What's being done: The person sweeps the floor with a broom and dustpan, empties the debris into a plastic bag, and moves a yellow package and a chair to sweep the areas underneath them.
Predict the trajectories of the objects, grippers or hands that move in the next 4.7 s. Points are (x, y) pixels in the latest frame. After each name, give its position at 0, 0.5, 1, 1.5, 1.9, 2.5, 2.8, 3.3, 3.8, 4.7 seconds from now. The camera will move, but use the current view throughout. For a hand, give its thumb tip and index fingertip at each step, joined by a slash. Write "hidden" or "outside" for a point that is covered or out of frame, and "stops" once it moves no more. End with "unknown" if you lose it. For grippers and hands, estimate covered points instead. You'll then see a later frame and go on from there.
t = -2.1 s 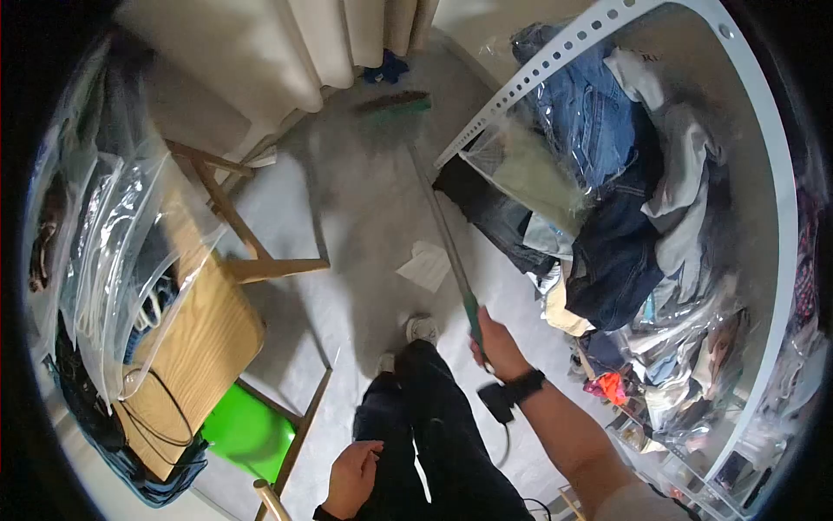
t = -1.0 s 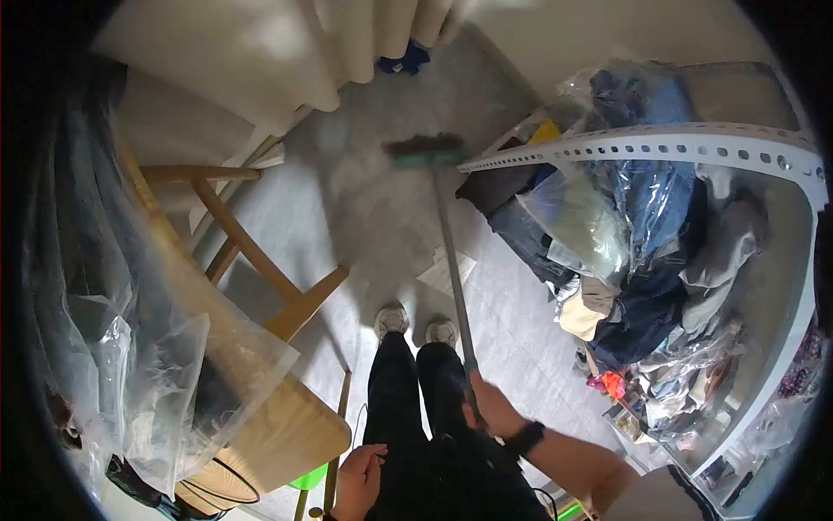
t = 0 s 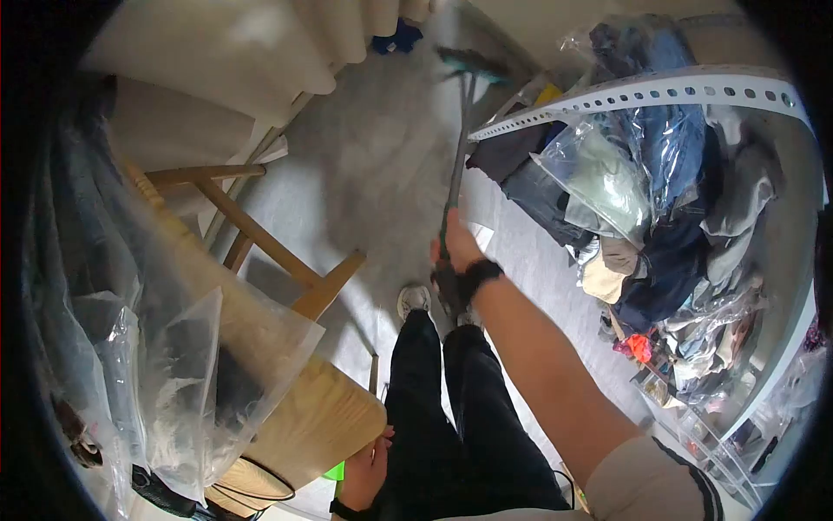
green broom with gray handle: (461, 150) (485, 257) (557, 388) (519, 341) (430, 275) (542, 385) (555, 443) (563, 432) (563, 351) (569, 461)
left hand: (380, 443)/(387, 433) (427, 461)/(436, 449) (518, 485)/(525, 476) (494, 500)/(501, 491) (460, 495)/(466, 486) (513, 506)/(521, 499) (547, 511)/(552, 506) (540, 513)/(545, 508) (504, 505)/(510, 498) (558, 502)/(560, 498)
right hand: (459, 208)/(441, 230) (537, 361)/(538, 380) (591, 466)/(592, 475) (572, 421)/(573, 431) (463, 321)/(473, 337) (560, 453)/(558, 458) (552, 502)/(546, 510) (553, 496)/(549, 501) (553, 393)/(542, 399) (541, 512)/(530, 520)

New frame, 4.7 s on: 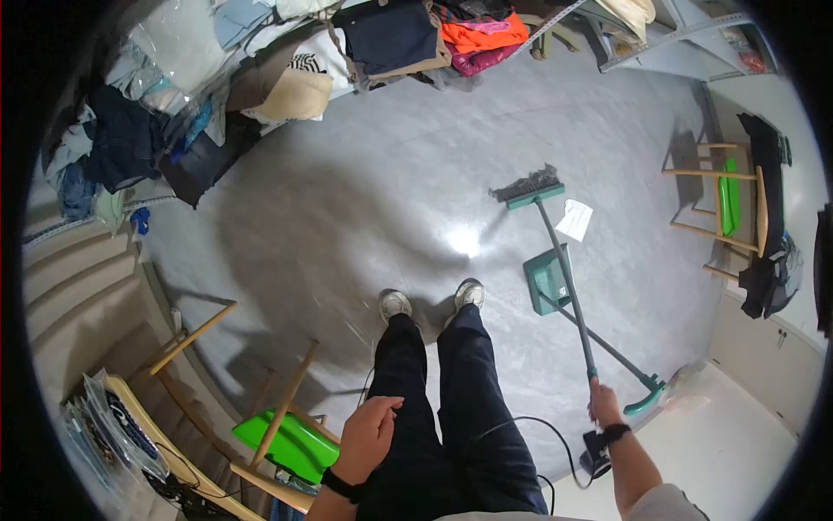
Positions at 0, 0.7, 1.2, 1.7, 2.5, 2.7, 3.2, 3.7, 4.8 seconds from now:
green broom with gray handle: (565, 271) (365, 225) (590, 281) (519, 253) (685, 306) (696, 313) (733, 297) (715, 319) (710, 310)
green long-handled dustpan: (547, 281) (547, 281) (547, 281) (547, 281) (557, 273) (555, 267) (555, 273) (551, 274) (556, 209)
left hand: (388, 412)/(398, 402) (392, 417)/(398, 411) (387, 406)/(396, 401) (419, 420)/(430, 412) (686, 388)/(686, 361) (675, 396)/(671, 370) (638, 414)/(645, 407) (630, 417)/(622, 416) (665, 366)/(654, 368)
right hand: (593, 377)/(590, 398) (425, 281)/(439, 290) (628, 362)/(633, 377) (597, 307)/(608, 311) (701, 355)/(699, 371) (704, 366)/(699, 383) (729, 367)/(717, 386) (716, 390)/(703, 410) (708, 393)/(696, 412)

